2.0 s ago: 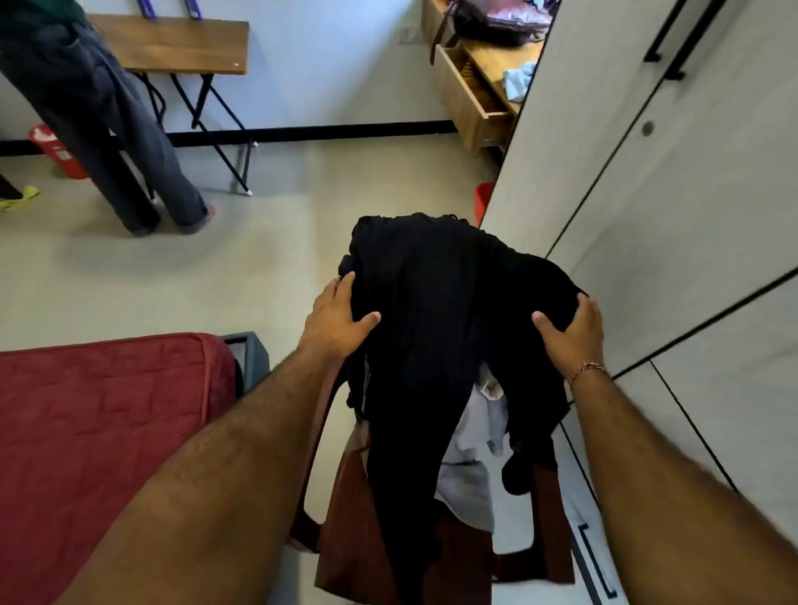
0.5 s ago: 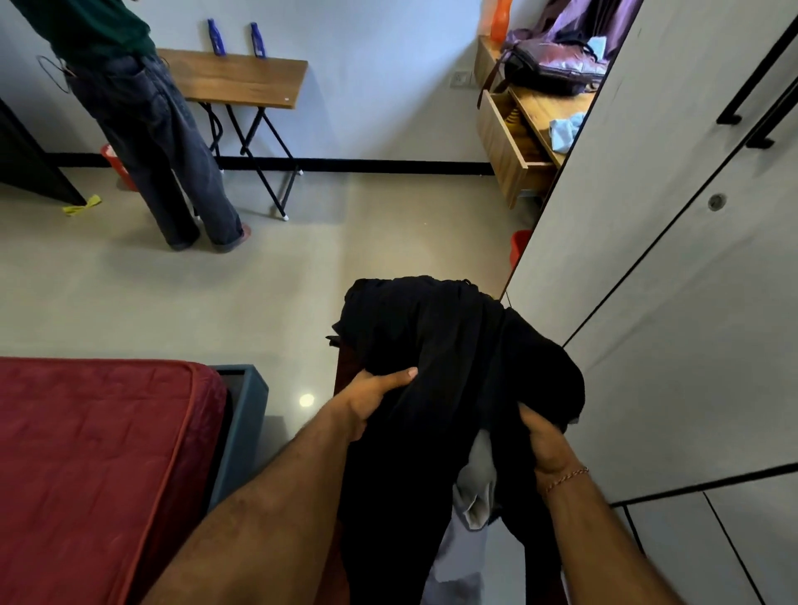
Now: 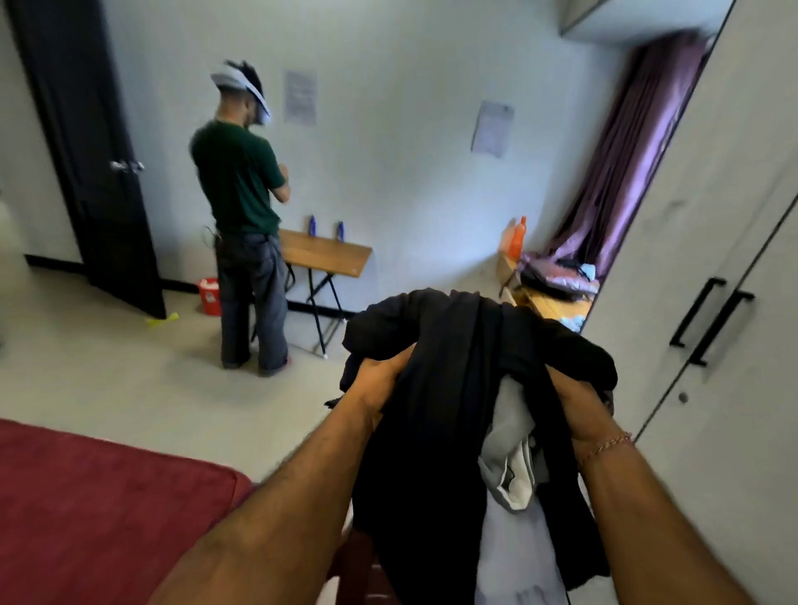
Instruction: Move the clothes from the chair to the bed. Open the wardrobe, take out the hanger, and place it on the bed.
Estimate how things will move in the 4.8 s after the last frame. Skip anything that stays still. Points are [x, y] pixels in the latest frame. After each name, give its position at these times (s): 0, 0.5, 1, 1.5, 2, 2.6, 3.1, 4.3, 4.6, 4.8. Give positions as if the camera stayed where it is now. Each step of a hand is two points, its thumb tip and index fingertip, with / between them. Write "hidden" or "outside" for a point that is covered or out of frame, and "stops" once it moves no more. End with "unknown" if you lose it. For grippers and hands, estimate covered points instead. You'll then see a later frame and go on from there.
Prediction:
pile of mixed clothes: [480, 418] [106, 354] outside outside outside hidden hidden hidden hidden hidden
black drawstring pants: [443, 399] outside outside outside outside hidden hidden hidden hidden hidden
left hand: [423, 344]/[423, 342] outside unknown
right hand: [528, 356]/[516, 365] outside unknown

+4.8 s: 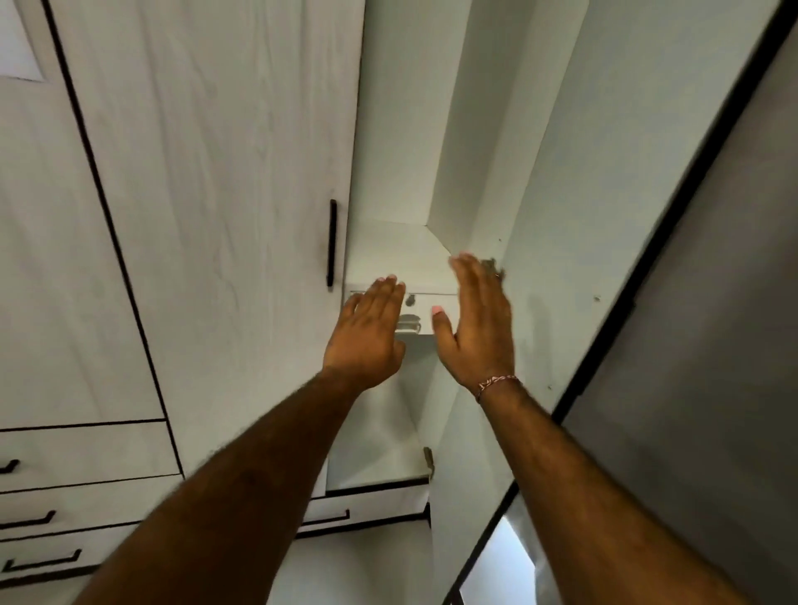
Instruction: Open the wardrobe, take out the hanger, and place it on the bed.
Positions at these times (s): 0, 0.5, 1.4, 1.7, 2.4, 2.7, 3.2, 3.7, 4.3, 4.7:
pale wood wardrobe door: [231, 250] [233, 192] [112, 231] [41, 237] outside stops
bunch of plastic and wire hangers: hidden hidden [290, 237] [290, 237] [290, 237] [290, 237] [280, 231] [278, 226] [277, 238] [277, 240]
blue plastic hanger: hidden hidden hidden [280, 250] [280, 250] [280, 250] [287, 237] [283, 228] [279, 244] [287, 248]
left hand: [397, 338]/[396, 280] [292, 290]/[283, 236] [184, 351]/[104, 284] [117, 379]/[19, 298] [270, 305]/[261, 264] [292, 270]/[279, 247] [285, 247]/[269, 230] [285, 223]/[273, 208] [303, 245]/[272, 226] [299, 248]/[267, 232]
right hand: [438, 303]/[457, 259] [338, 220]/[343, 227] [243, 294]/[190, 353] [210, 306]/[177, 338] [324, 298]/[314, 270] [332, 262]/[324, 238] [311, 242]/[299, 216] [299, 210]/[301, 204] [301, 238]/[293, 227] [290, 228]/[304, 239]

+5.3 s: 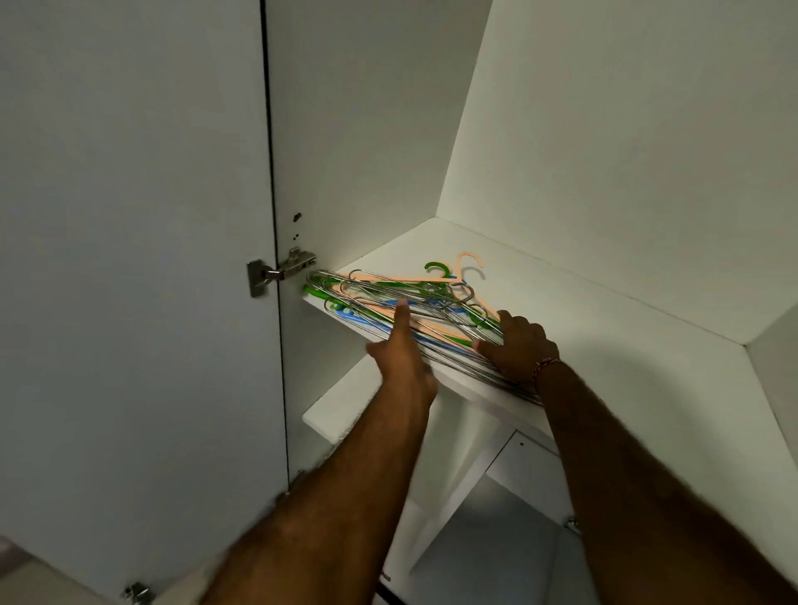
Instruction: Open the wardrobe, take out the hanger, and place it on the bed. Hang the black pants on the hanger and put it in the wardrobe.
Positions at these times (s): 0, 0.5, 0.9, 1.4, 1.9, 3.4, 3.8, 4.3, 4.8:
bunch of plastic and wire hangers: [421, 317] [404, 355] [391, 385] [240, 532] outside hidden hidden hidden hidden
blue plastic hanger: [399, 327] [362, 368] [372, 423] outside hidden hidden hidden hidden hidden
left hand: [409, 305]/[380, 325] [406, 346]/[396, 346] [394, 408]/[392, 402] [189, 604]/[203, 593] unknown
right hand: [473, 339]/[501, 314] [458, 393]/[483, 354] [457, 432]/[468, 400] [321, 549]/[328, 531] unknown

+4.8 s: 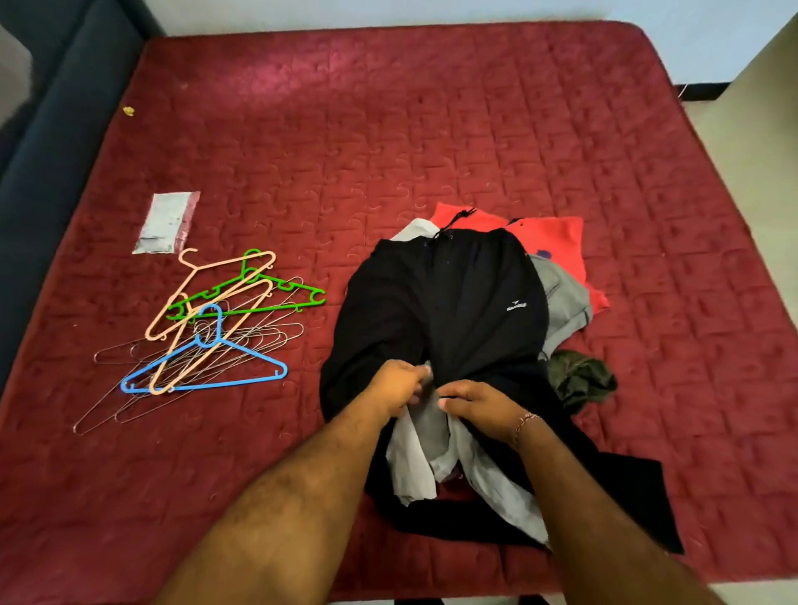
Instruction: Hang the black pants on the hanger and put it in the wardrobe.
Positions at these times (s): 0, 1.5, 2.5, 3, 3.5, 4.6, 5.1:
black drawstring pants: [443, 337] [323, 372] [252, 363] [179, 305] [202, 148] outside hidden
left hand: [429, 376]/[425, 382] [143, 395]/[173, 399] outside outside unknown
right hand: [437, 406]/[440, 403] [102, 411]/[119, 365] [125, 332]/[88, 305] [242, 285]/[244, 274] unknown

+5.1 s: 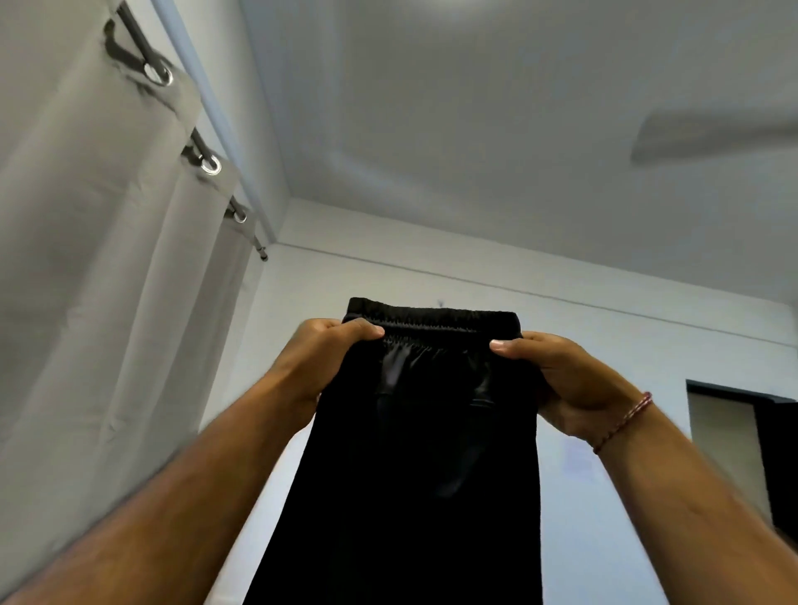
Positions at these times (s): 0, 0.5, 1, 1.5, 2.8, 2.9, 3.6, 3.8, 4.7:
black drawstring pants: [418, 474] [485, 566] [521, 521] outside outside stops
left hand: [386, 331]/[380, 345] [486, 456]/[469, 467] [543, 419]/[545, 405] outside unknown
right hand: [488, 348]/[478, 355] [562, 468]/[565, 472] [616, 433]/[614, 414] outside outside outside outside unknown

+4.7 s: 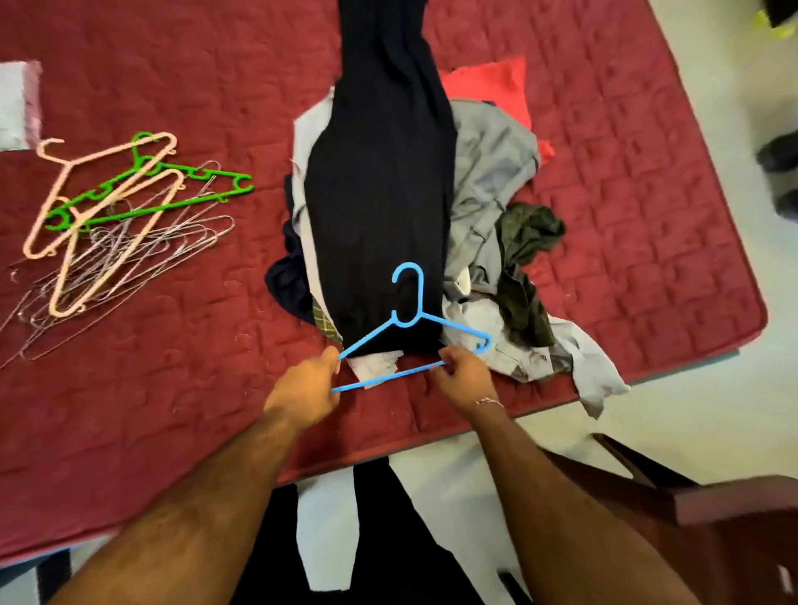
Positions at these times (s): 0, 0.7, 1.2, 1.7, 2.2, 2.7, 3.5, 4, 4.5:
black drawstring pants: [380, 181] [382, 209] [384, 200] [374, 183] [394, 206] [474, 247] [503, 181] [531, 225] [380, 177]
blue plastic hanger: [405, 339] [407, 344] [412, 323] [382, 304] [390, 155] outside hidden hidden hidden
left hand: [333, 397]/[331, 375] [355, 394]/[344, 378] [346, 379]/[338, 364] [316, 363]/[305, 346] [290, 234]/[285, 208] [263, 103]/[247, 47] unknown
right hand: [441, 370]/[447, 357] [407, 332]/[420, 344] [435, 323]/[435, 326] [385, 322]/[411, 314] [441, 339]/[454, 324] [538, 497]/[561, 462] unknown

